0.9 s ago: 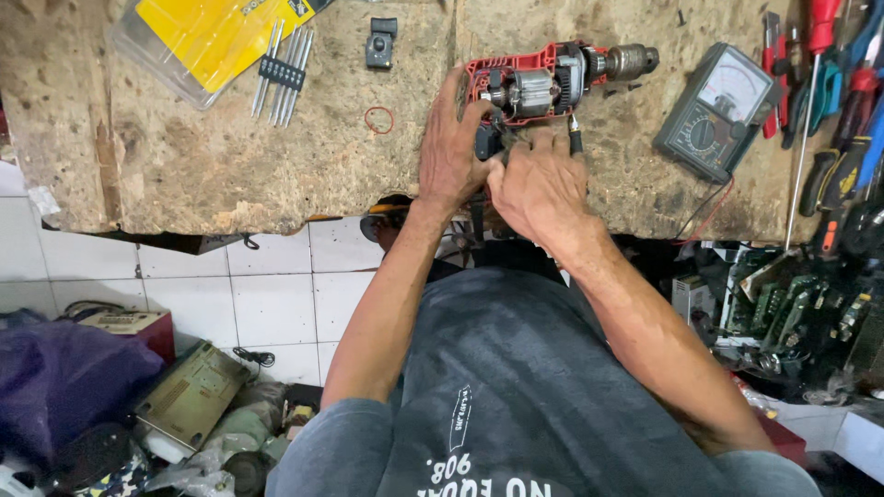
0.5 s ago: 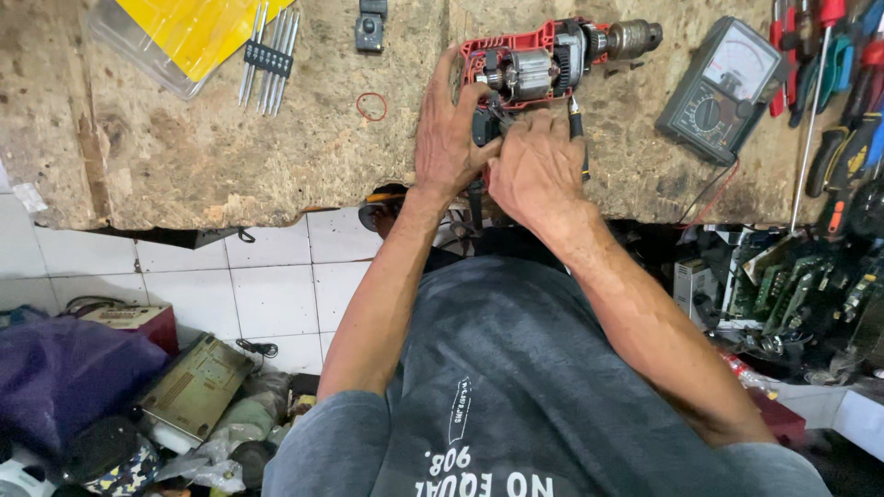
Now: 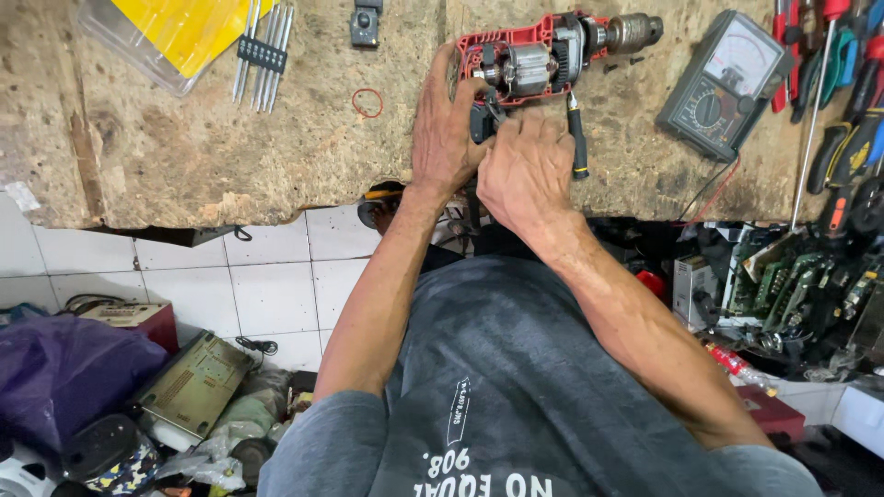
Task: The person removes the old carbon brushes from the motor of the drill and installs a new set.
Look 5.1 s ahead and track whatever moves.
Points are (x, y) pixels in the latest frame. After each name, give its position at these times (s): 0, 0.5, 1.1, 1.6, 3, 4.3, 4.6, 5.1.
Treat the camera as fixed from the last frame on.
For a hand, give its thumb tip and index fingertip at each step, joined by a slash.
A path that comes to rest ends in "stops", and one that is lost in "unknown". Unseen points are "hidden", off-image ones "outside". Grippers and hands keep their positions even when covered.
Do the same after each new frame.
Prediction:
metal needle-nose pliers: (499, 117) (511, 118) (514, 121) (499, 116) (526, 113) (530, 114) (534, 116) (542, 117)
left hand: (511, 122)/(483, 87) (514, 124)/(485, 90) (498, 135)/(482, 88) (513, 129)/(481, 89) (518, 131)/(476, 93) stops
right hand: (495, 151)/(511, 139) (495, 152)/(514, 143) (501, 165)/(521, 154) (500, 150)/(515, 154) (528, 154)/(543, 157) (523, 147)/(536, 143) stops

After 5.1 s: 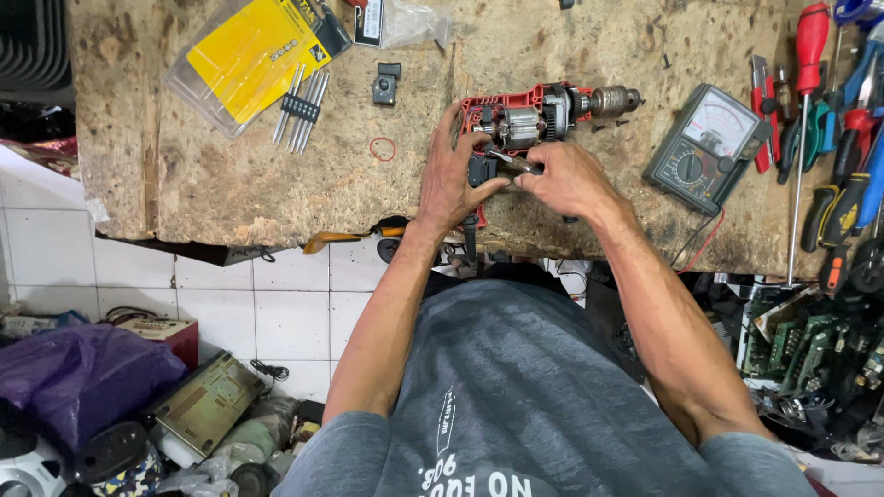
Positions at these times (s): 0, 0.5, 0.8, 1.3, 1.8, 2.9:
metal needle-nose pliers: (517, 163) (515, 168) (524, 168) (620, 158) (621, 168) (621, 168)
left hand: (512, 178)/(488, 138) (513, 178)/(486, 136) (490, 160)/(482, 136) (492, 157)/(476, 146) (499, 162)/(486, 153) (492, 155)/(486, 140)
right hand: (518, 186)/(531, 187) (519, 190)/(535, 187) (531, 189)/(543, 187) (589, 191)/(614, 175) (542, 127)/(532, 115) (502, 137)/(497, 126)

